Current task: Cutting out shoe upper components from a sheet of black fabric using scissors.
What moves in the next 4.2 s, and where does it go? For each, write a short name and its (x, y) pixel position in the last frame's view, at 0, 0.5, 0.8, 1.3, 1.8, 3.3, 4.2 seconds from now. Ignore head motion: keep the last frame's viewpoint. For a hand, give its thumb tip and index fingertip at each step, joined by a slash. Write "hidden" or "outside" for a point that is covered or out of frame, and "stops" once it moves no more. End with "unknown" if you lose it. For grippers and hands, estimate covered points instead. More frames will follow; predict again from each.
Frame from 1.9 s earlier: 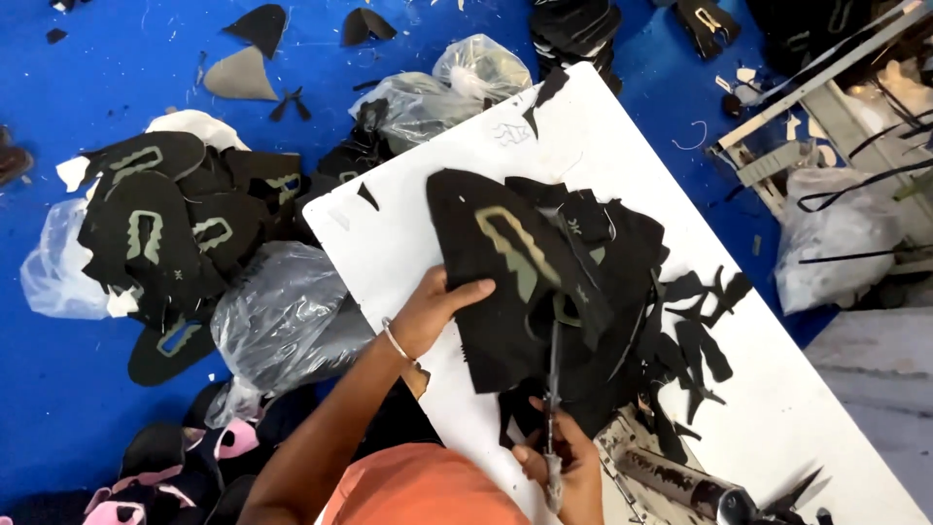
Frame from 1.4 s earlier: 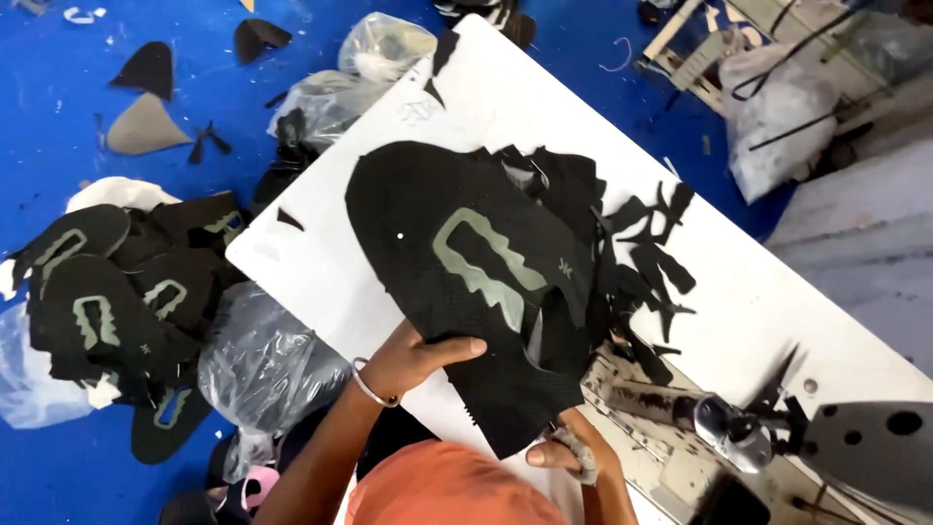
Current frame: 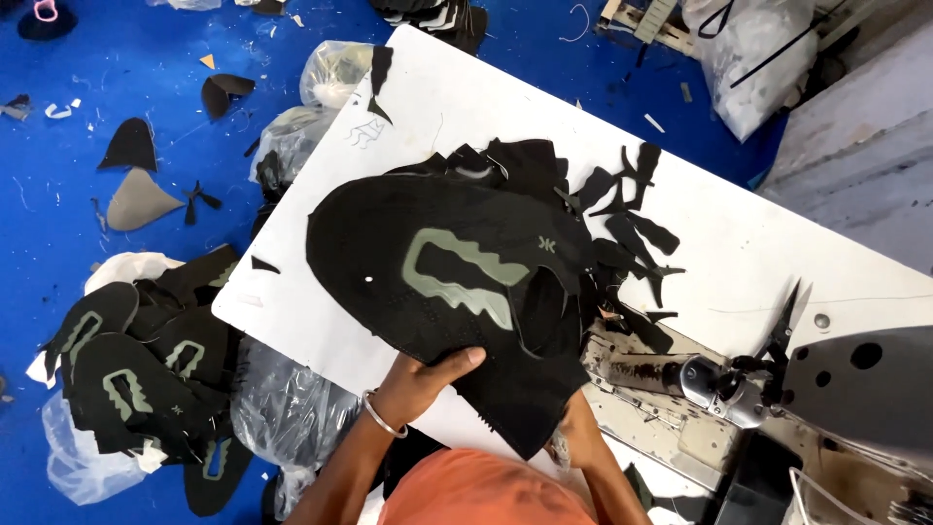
black shoe upper with green trim: (452, 299) (479, 296) (462, 277) (476, 302) (476, 295) (493, 304) (513, 291)
scissors with cloth-wrapped handle: (554, 423) (551, 401) (539, 361) (545, 370) (538, 357) (540, 384) (535, 383)
left hand: (475, 355)/(475, 344) (459, 336)/(465, 313) (469, 327)/(466, 313) (486, 346)/(490, 326) (482, 342)/(484, 319) (463, 340)/(476, 316) (483, 303)/(478, 229)
right hand: (532, 423)/(545, 365) (523, 424)/(530, 372) (529, 440)/(517, 378) (532, 402)/(524, 363) (521, 401)/(515, 381) (521, 437)/(513, 386) (513, 450)/(502, 374)

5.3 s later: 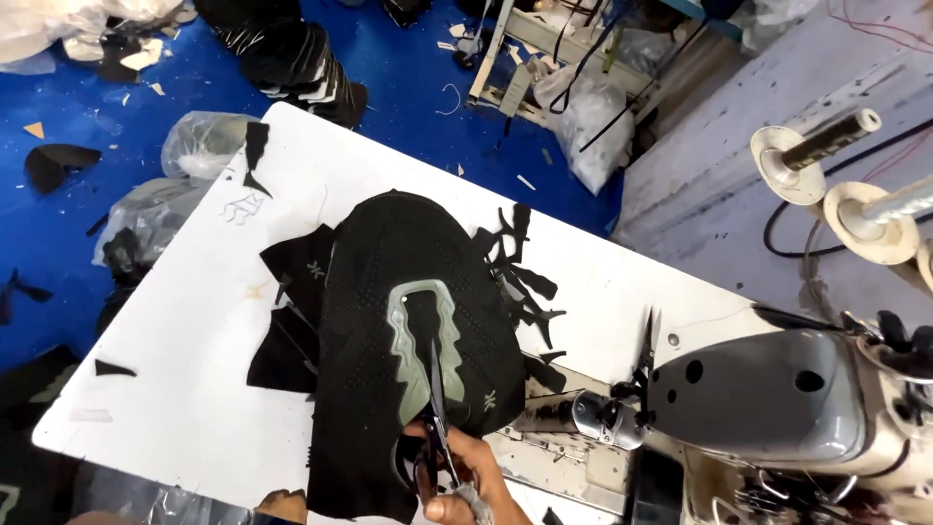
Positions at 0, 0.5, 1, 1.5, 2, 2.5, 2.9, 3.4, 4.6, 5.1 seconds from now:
black shoe upper with green trim: (408, 350) (405, 355) (405, 343) (395, 346) (401, 334) (402, 341) (396, 341) (407, 346) (386, 359) (375, 360)
scissors with cloth-wrapped handle: (437, 430) (430, 425) (434, 419) (439, 433) (436, 431) (440, 434) (433, 438) (436, 437) (427, 429) (414, 426)
right hand: (427, 508)/(412, 431) (422, 496)/(405, 428) (426, 490)/(405, 419) (436, 506)/(403, 431) (438, 514)/(409, 417) (436, 503)/(410, 432) (409, 503)/(404, 443) (419, 507)/(403, 439) (405, 495)/(392, 432) (398, 486)/(391, 446)

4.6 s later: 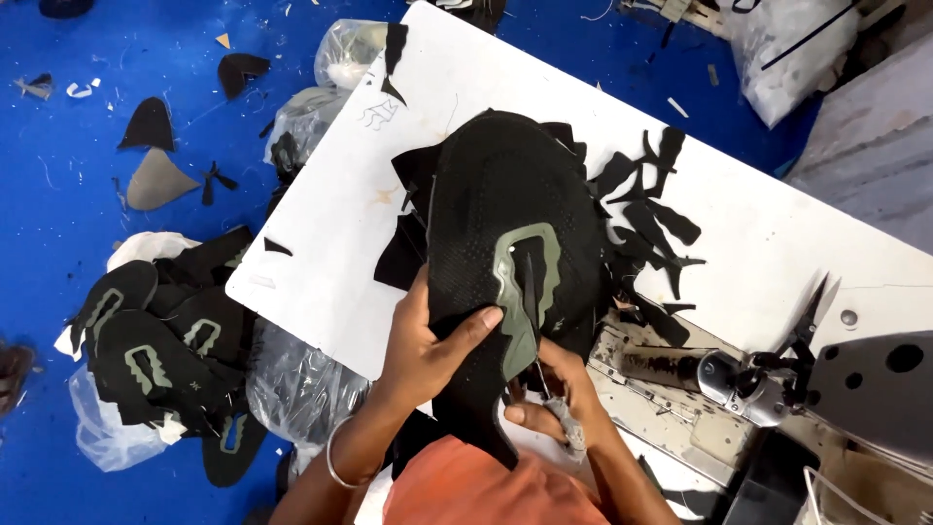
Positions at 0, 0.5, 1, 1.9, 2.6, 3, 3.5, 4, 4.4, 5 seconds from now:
black shoe upper with green trim: (510, 280) (499, 279) (513, 278) (516, 298) (501, 312) (498, 320) (493, 309) (494, 320) (514, 331) (515, 271)
scissors with cloth-wrapped handle: (536, 357) (523, 352) (529, 344) (541, 347) (525, 338) (512, 332) (493, 280) (469, 299) (470, 267) (506, 349)
left hand: (494, 311)/(478, 258) (480, 311)/(464, 254) (480, 313)/(473, 249) (496, 296)/(470, 236) (481, 308)/(466, 237) (470, 263)/(459, 189) (453, 269)/(426, 224) (439, 294)/(433, 278) (458, 291)/(445, 301) (424, 314)/(420, 273)
right hand: (505, 411)/(502, 352) (499, 401)/(498, 364) (511, 399)/(510, 359) (512, 384)/(509, 348) (511, 395)/(499, 335) (510, 396)/(497, 334) (508, 381)/(482, 320) (509, 357)/(494, 327) (494, 362)/(494, 348) (489, 379)/(499, 356)

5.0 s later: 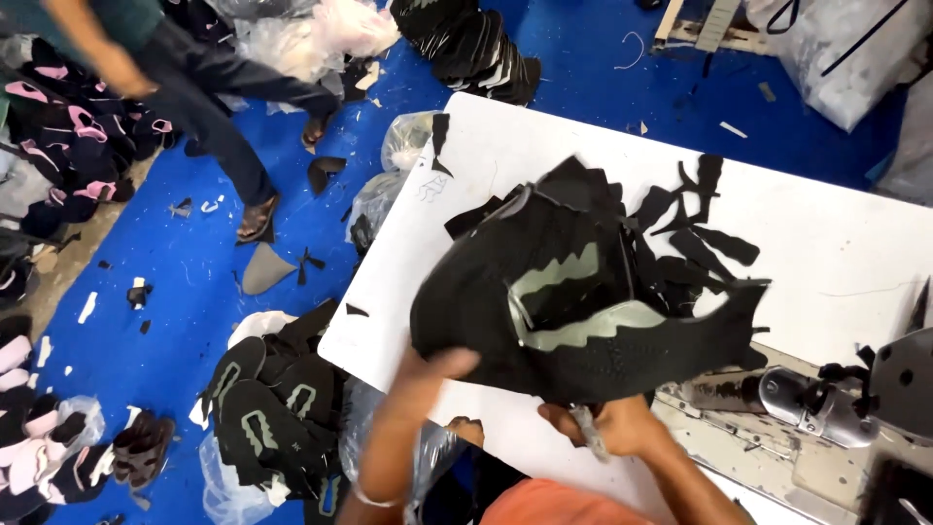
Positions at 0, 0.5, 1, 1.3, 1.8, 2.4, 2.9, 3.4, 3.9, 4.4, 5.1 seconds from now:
black shoe upper with green trim: (561, 306) (572, 315) (544, 305) (538, 302) (508, 305) (504, 305) (517, 316) (505, 315) (521, 320) (519, 321) (529, 325)
scissors with cloth-wrapped handle: (561, 382) (555, 373) (549, 373) (549, 374) (553, 363) (528, 311) (541, 314) (534, 318) (545, 330) (523, 328) (540, 333)
left hand: (480, 352)/(476, 317) (500, 326)/(477, 295) (479, 342)/(476, 306) (493, 337)/(481, 294) (497, 360)/(477, 328) (499, 343)/(489, 321) (503, 336)/(496, 300) (491, 338)/(490, 307) (503, 331)/(501, 318) (452, 310)/(386, 277) (449, 317)/(451, 296)
right hand: (546, 412)/(554, 388) (547, 438)/(563, 424) (567, 422)/(555, 401) (580, 444)/(566, 427) (568, 443)/(563, 392) (590, 490)/(579, 443) (588, 477)/(577, 436) (579, 429)/(566, 385) (572, 447)/(557, 408) (588, 441)/(574, 407) (584, 434)/(571, 399)

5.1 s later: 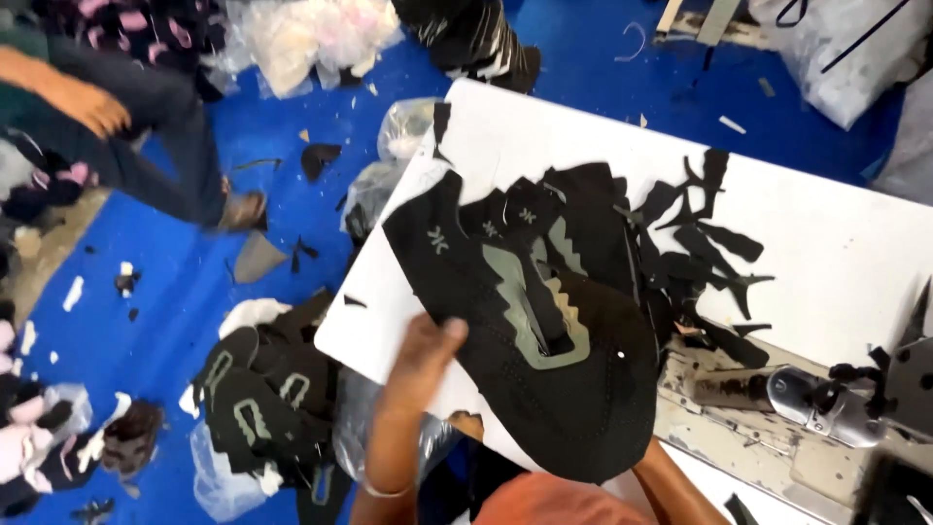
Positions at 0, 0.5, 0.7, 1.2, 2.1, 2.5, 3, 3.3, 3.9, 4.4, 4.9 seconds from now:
black shoe upper with green trim: (532, 328) (524, 349) (522, 343) (516, 349) (524, 357) (547, 358) (542, 359) (544, 364) (530, 352) (513, 358) (425, 300)
scissors with cloth-wrapped handle: (542, 335) (550, 323) (551, 324) (542, 356) (538, 337) (555, 329) (554, 339) (604, 338) (536, 335) (524, 331) (648, 428)
left hand: (451, 319)/(454, 297) (505, 349)/(497, 320) (495, 342)/(488, 314) (489, 348)/(485, 326) (495, 346)/(489, 324) (502, 343)/(492, 312) (504, 341)/(501, 320) (505, 347)/(503, 320) (476, 344)/(476, 326) (467, 343)/(464, 316) (433, 313)/(428, 277)
right hand: (586, 439)/(573, 403) (585, 420)/(571, 383) (582, 404)/(567, 366) (584, 341)/(569, 303) (631, 195)/(615, 149) (664, 144)/(645, 95) (687, 150)/(668, 103) (656, 264)/(623, 161) (558, 395)/(549, 344) (561, 419)/(543, 384) (639, 482)/(635, 418)

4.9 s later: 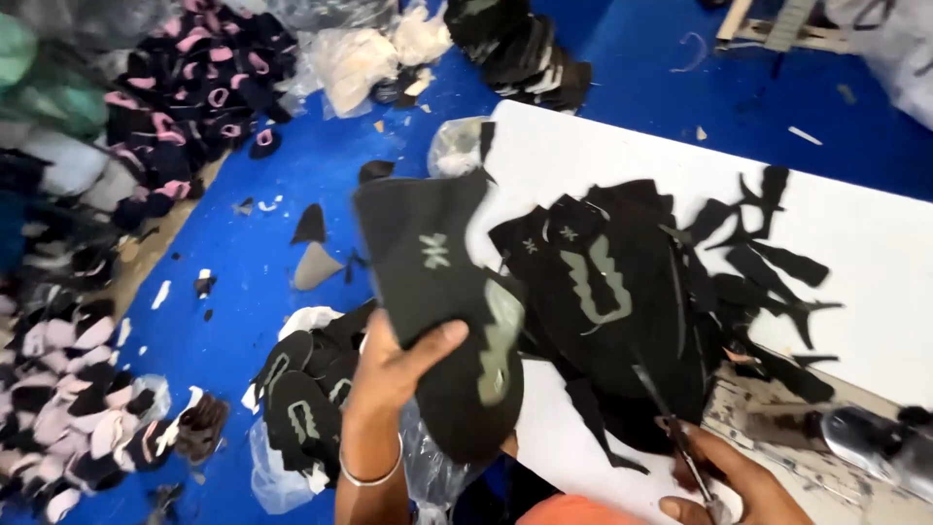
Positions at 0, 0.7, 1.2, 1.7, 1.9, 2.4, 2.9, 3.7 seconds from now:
black shoe upper with green trim: (445, 314) (520, 372) (527, 377) (532, 375) (530, 377) (520, 375) (522, 381) (132, 423)
scissors with cloth-wrapped handle: (682, 445) (618, 431) (617, 428) (623, 426) (623, 433) (613, 423) (606, 417) (673, 373)
left hand: (453, 326)/(448, 291) (520, 365)/(522, 335) (534, 364)/(530, 349) (534, 362)/(531, 346) (533, 369)/(530, 355) (522, 367)/(519, 347) (526, 379)/(521, 365) (110, 435)/(86, 438)
right hand: (672, 501)/(669, 434) (610, 495)/(577, 408) (609, 490)/(574, 398) (602, 485)/(591, 416) (603, 490)/(593, 431) (597, 472)/(594, 425) (602, 452)/(626, 443) (649, 415)/(662, 411)

